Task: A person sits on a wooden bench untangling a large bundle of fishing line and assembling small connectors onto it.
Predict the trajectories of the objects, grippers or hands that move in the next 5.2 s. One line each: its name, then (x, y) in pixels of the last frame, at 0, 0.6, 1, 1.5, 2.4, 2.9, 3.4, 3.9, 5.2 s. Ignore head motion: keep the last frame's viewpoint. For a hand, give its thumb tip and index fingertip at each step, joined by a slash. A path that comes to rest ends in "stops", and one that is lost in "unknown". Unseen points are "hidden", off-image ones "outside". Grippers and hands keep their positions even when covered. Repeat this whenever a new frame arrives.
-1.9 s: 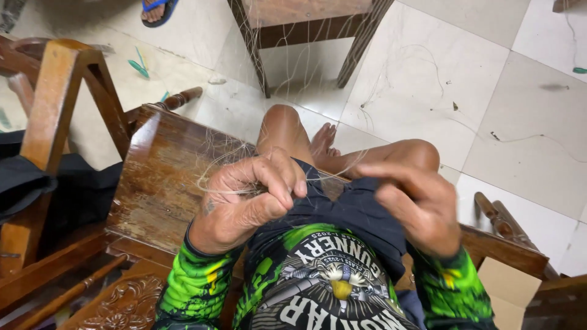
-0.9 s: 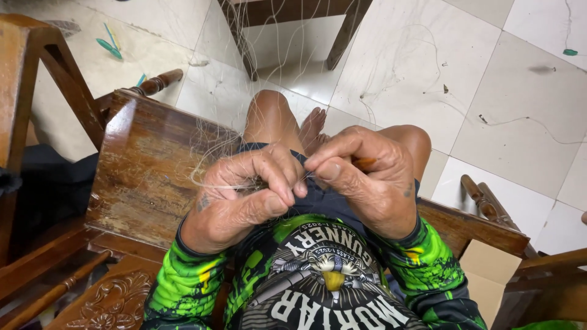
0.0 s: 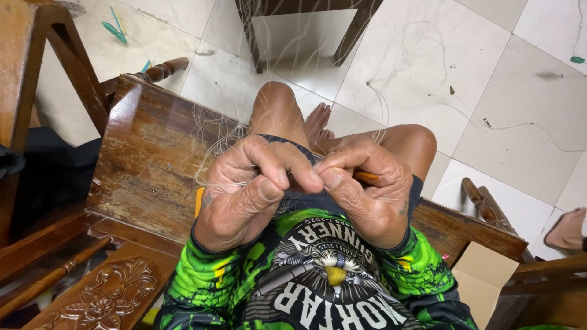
orange netting needle: (367, 177) (465, 213) (428, 211) hidden hidden (348, 193) (334, 215) hidden hidden
left hand: (274, 185)/(279, 184) (249, 173)/(252, 176) (266, 184)/(268, 185) (272, 183)/(277, 184) (292, 171)/(298, 177) (291, 189)/(295, 192) (316, 183)/(316, 185) (288, 188)/(292, 187) (286, 170)/(286, 172)
right hand: (328, 174)/(322, 170) (467, 224)/(449, 184) (410, 206)/(412, 192) (363, 163)/(344, 149) (351, 178)/(320, 170) (326, 192)/(305, 186) (314, 225)/(288, 231) (317, 277)/(320, 270) (388, 233)/(379, 217)

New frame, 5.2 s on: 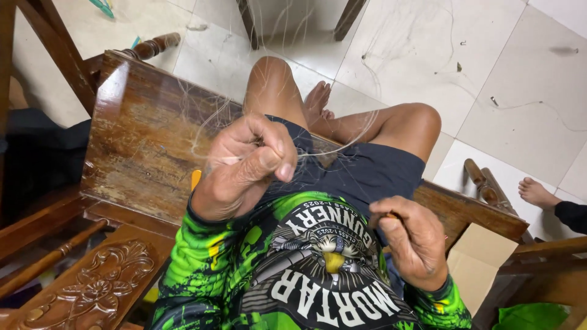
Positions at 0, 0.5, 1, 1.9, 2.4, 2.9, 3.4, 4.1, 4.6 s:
clear monofilament fishing net: (248, 119) (257, 121) (257, 122) (250, 124) (251, 123) (244, 128) (238, 127) (247, 129) (240, 129)
orange netting needle: hidden hidden hidden (296, 303) (303, 307) (310, 310) hidden hidden hidden
left hand: (276, 157)/(277, 159) (286, 154)/(281, 147) (298, 155)/(285, 149) (314, 164)/(282, 148) (302, 162)/(277, 154) (278, 159)/(278, 155) (294, 174)/(271, 172) (291, 182)/(258, 190) (305, 195)/(273, 195)
right hand: (386, 220)/(378, 204) (327, 249)/(308, 234) (298, 270)/(279, 255) (293, 303)/(266, 276) (285, 309)/(261, 280) (304, 309)/(281, 288) (308, 303)/(283, 289) (316, 293)/(294, 277) (362, 250)/(341, 247)

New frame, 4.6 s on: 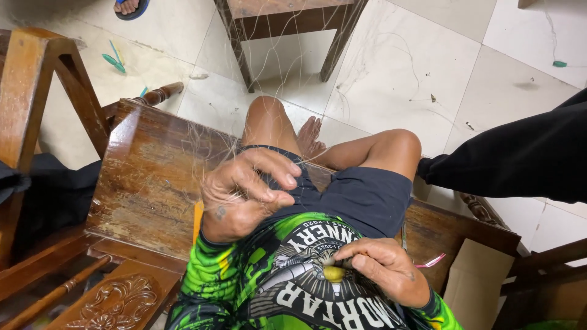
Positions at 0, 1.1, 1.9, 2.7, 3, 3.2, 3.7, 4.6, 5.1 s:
clear monofilament fishing net: (238, 147) (252, 160) (249, 157) (253, 151) (260, 147) (257, 146) (257, 141) (254, 146) (256, 152)
orange netting needle: hidden hidden hidden (337, 186) (339, 253) hidden hidden (371, 264) (361, 267)
left hand: (295, 200)/(267, 200) (300, 194)/(278, 190) (311, 200)/(293, 195) (328, 198)/(304, 192) (324, 184)/(306, 180) (312, 182)/(293, 177) (303, 183)/(277, 179) (289, 189)/(271, 177) (293, 187)/(298, 175)
right hand: (353, 257)/(334, 257) (384, 160)/(359, 145) (322, 190)/(315, 182) (318, 228)/(317, 238) (364, 278)/(342, 295) (426, 254)/(427, 249) (370, 237)/(368, 230) (348, 247)/(339, 238) (342, 252)/(328, 245)

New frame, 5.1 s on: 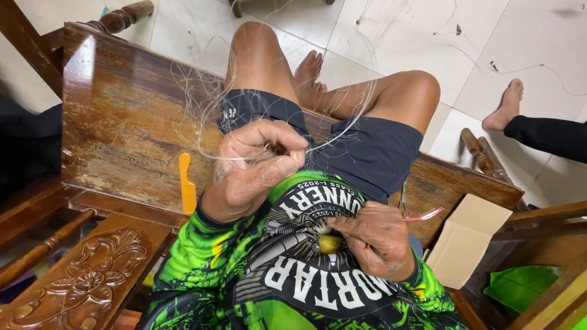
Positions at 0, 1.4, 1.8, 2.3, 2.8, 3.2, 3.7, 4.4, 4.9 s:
clear monofilament fishing net: (243, 115) (214, 124) (207, 134) (222, 133) (227, 131) (217, 120) (236, 108) (214, 107) (199, 118)
orange netting needle: (367, 246) (456, 189) (309, 159) (300, 181) (321, 224) hidden hidden hidden (300, 134)
left hand: (292, 162)/(299, 145) (274, 165)/(266, 167) (266, 187)/(267, 185) (281, 179)/(282, 182) (302, 173)/(300, 175) (270, 161)/(269, 164) (274, 156)/(263, 150) (247, 159)/(203, 161) (257, 183)/(207, 183)
right hand: (346, 228)/(331, 219) (395, 195)/(368, 173) (318, 149)/(355, 125) (308, 190)/(322, 165) (333, 273)/(364, 272) (393, 189)/(390, 191) (369, 209)/(350, 202) (389, 193)/(372, 162) (334, 136)/(324, 127)

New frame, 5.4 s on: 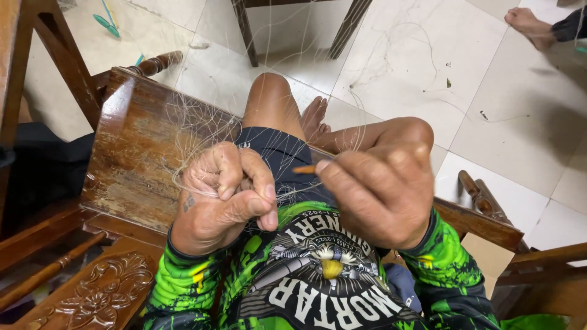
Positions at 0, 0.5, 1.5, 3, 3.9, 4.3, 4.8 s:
clear monofilament fishing net: (234, 138) (236, 139) (252, 142) (239, 142) stops
orange netting needle: (306, 170) (290, 150) (380, 212) (370, 220) (468, 243) (505, 250) (378, 183)
left hand: (270, 198)/(228, 193) (274, 216)/(233, 204) (285, 203)/(247, 191) (266, 200)/(224, 202) (268, 201)/(226, 206) (259, 194)/(221, 201) (253, 197)/(216, 200)
right hand: (337, 167)/(325, 161) (317, 160)/(304, 145) (328, 199)/(328, 193) (325, 199)/(315, 199) (448, 244)/(430, 239) (474, 247)/(474, 228) (355, 193)/(356, 168)

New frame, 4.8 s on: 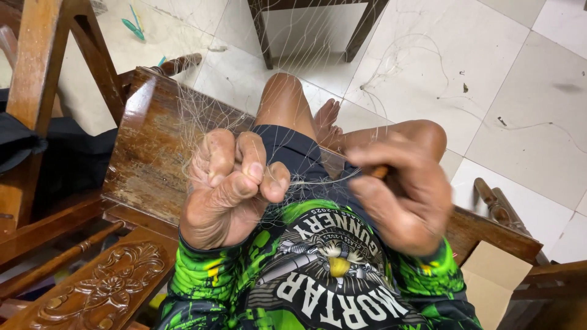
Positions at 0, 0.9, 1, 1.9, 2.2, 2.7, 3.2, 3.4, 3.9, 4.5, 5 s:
clear monofilament fishing net: (243, 126) (232, 132) (232, 132) (243, 139) (238, 129) (259, 122) (251, 119) (242, 118) (241, 125) (242, 131) (238, 137)
orange netting needle: (379, 172) (292, 159) (295, 164) (327, 218) (321, 230) (309, 249) (298, 268) (294, 271) (299, 281) (300, 213) (301, 161)
left hand: (256, 181)/(222, 183) (284, 185)/(243, 196) (284, 185)/(242, 196) (301, 180)/(272, 172) (287, 168)/(288, 148) (280, 169)/(278, 169) (273, 162)/(266, 155) (272, 169)/(258, 139) (290, 169)/(276, 175) (275, 167)/(273, 169) (278, 174)/(279, 178)
right hand: (356, 182)/(358, 158) (300, 157)/(306, 153) (305, 158)/(309, 152) (271, 243)/(268, 256) (317, 307)/(318, 300) (351, 211)/(340, 214) (306, 266)/(294, 262) (303, 270)/(288, 269) (305, 274)/(291, 271) (336, 177)/(315, 159) (320, 159)/(316, 152)

